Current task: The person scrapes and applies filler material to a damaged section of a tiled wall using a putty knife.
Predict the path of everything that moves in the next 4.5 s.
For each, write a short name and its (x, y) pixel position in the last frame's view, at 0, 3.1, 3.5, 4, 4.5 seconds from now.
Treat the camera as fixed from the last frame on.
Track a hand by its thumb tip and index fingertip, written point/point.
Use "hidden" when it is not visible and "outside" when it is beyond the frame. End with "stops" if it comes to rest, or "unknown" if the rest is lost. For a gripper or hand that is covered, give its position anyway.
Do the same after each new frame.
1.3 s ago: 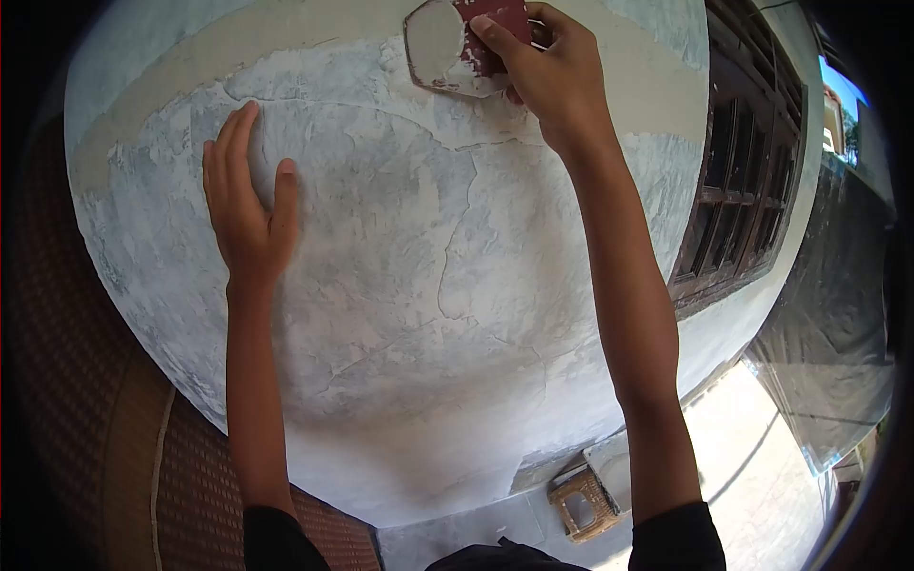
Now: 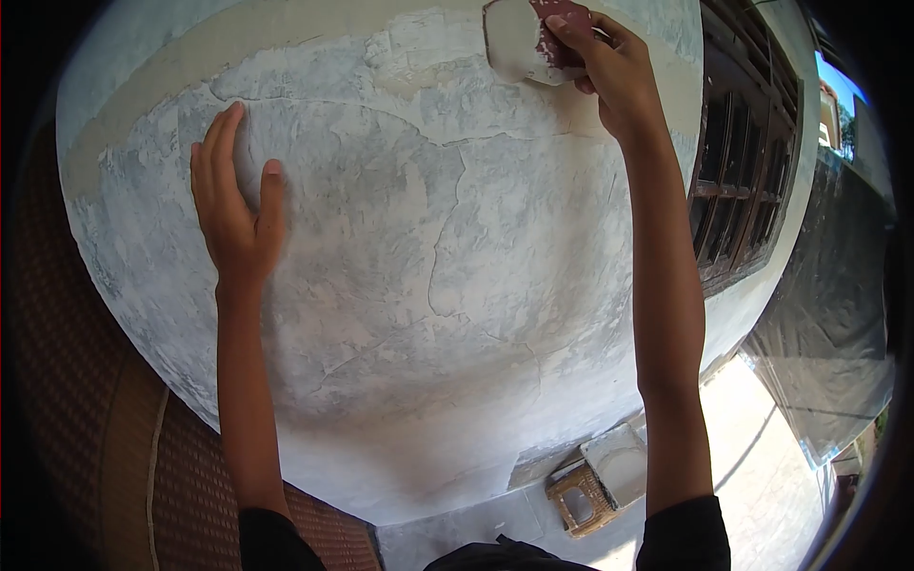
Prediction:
red plastic putty knife: (537, 40) hidden (526, 13) (530, 12) (540, 7)

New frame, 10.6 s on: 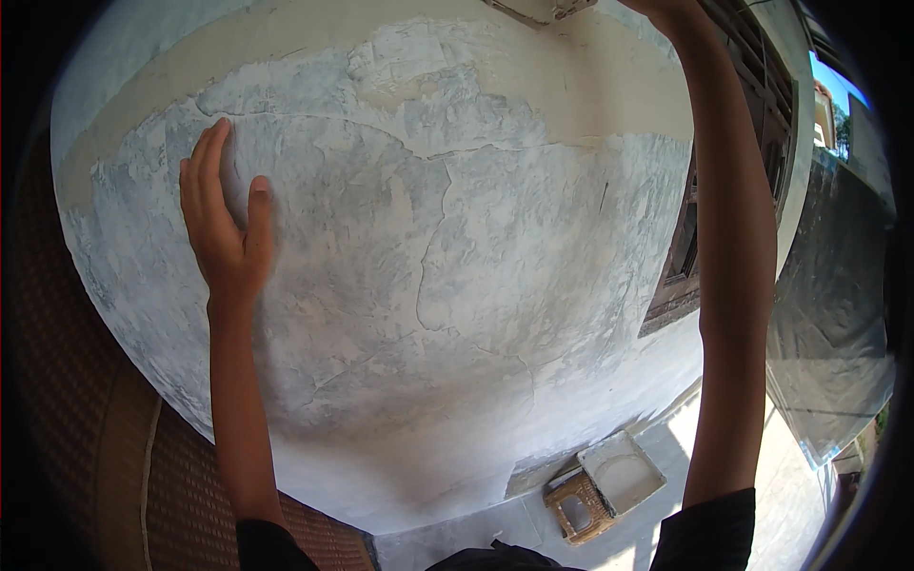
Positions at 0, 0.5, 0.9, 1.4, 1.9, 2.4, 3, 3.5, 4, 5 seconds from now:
red plastic putty knife: (543, 9) (541, 1) (528, 11) (548, 11) (562, 11) (558, 17) (552, 15) (566, 9) (559, 17) (551, 18)

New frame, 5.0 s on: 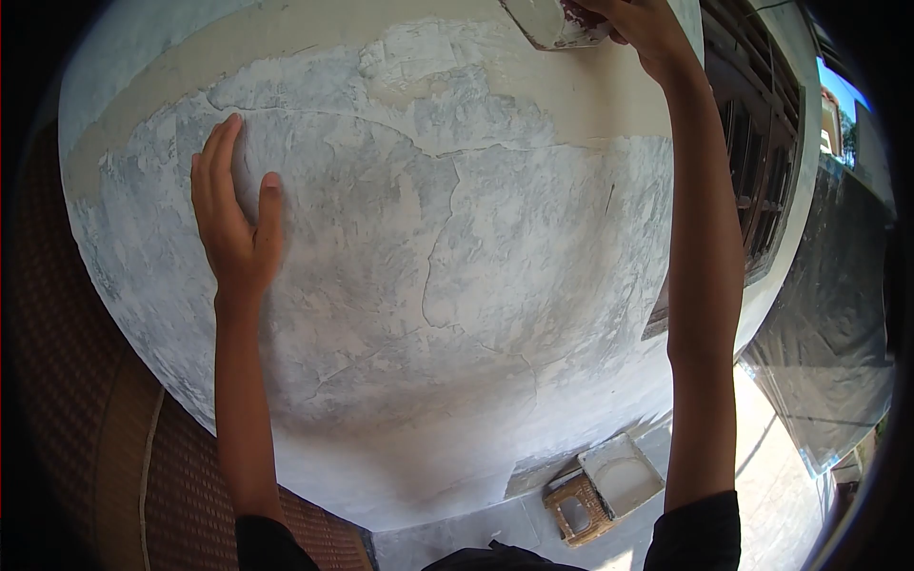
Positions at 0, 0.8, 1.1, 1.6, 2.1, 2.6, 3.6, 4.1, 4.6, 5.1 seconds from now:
red plastic putty knife: (560, 20) (572, 27) (523, 23) (514, 27) (497, 41) (578, 51) (667, 276) (679, 439) (647, 472) (617, 480)
right hand: outside (582, 6)/(586, 22) outside/(553, 13) (539, 9)/(545, 20) (524, 22)/(535, 31) (597, 37)/(597, 43) (684, 275)/(676, 272) (687, 437)/(684, 437) (652, 468)/(654, 469) (620, 478)/(623, 476)

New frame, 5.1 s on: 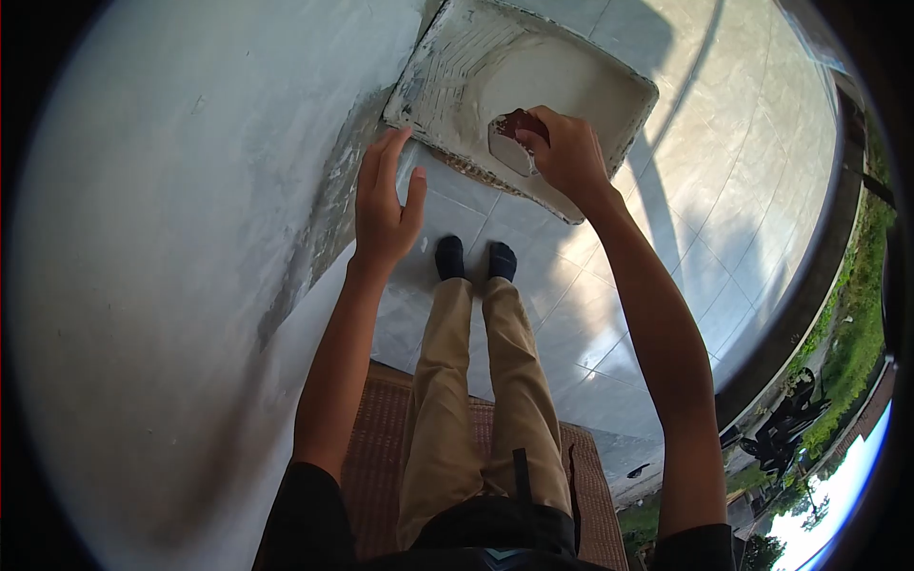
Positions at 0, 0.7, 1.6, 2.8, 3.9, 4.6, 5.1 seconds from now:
left hand: (415, 168)/(408, 129) (434, 157)/(429, 126) (444, 178)/(437, 137) (432, 173)/(432, 136) unknown
right hand: (522, 133)/(526, 118) (507, 136)/(510, 124) (506, 132)/(506, 120) (517, 124)/(521, 118) unknown

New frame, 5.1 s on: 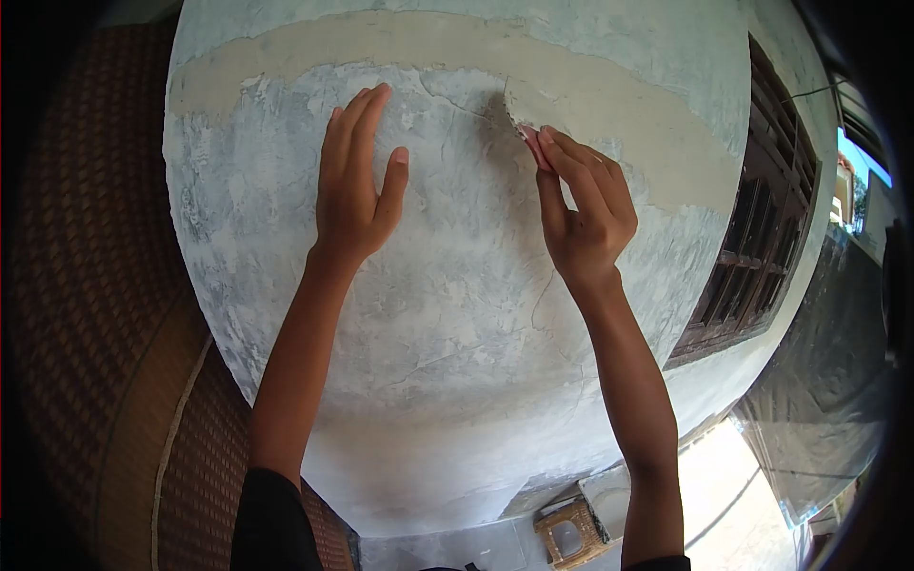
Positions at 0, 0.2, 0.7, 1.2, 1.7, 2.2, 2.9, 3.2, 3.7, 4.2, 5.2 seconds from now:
red plastic putty knife: (530, 126) (515, 123) (494, 130) (495, 143) (517, 201) (577, 129) (579, 119) (570, 117) (602, 123) (578, 112) (583, 104)
left hand: (401, 148)/(388, 91) (400, 151)/(388, 93) (402, 154)/(389, 96) (403, 159)/(390, 101) (398, 153)/(384, 94) (405, 152)/(393, 94) (409, 157)/(395, 97) (411, 157)/(398, 97) (416, 157)/(403, 98) (416, 158)/(406, 99) (418, 159)/(410, 101)
right hand: (541, 159)/(545, 139) (516, 164)/(519, 142) (499, 169)/(494, 147) (511, 187)/(496, 161) (528, 229)/(529, 216) (599, 119)/(603, 110) (602, 107)/(600, 93) (596, 106)/(598, 91) (620, 111)/(619, 95) (609, 104)/(607, 89) (594, 90)/(591, 76)

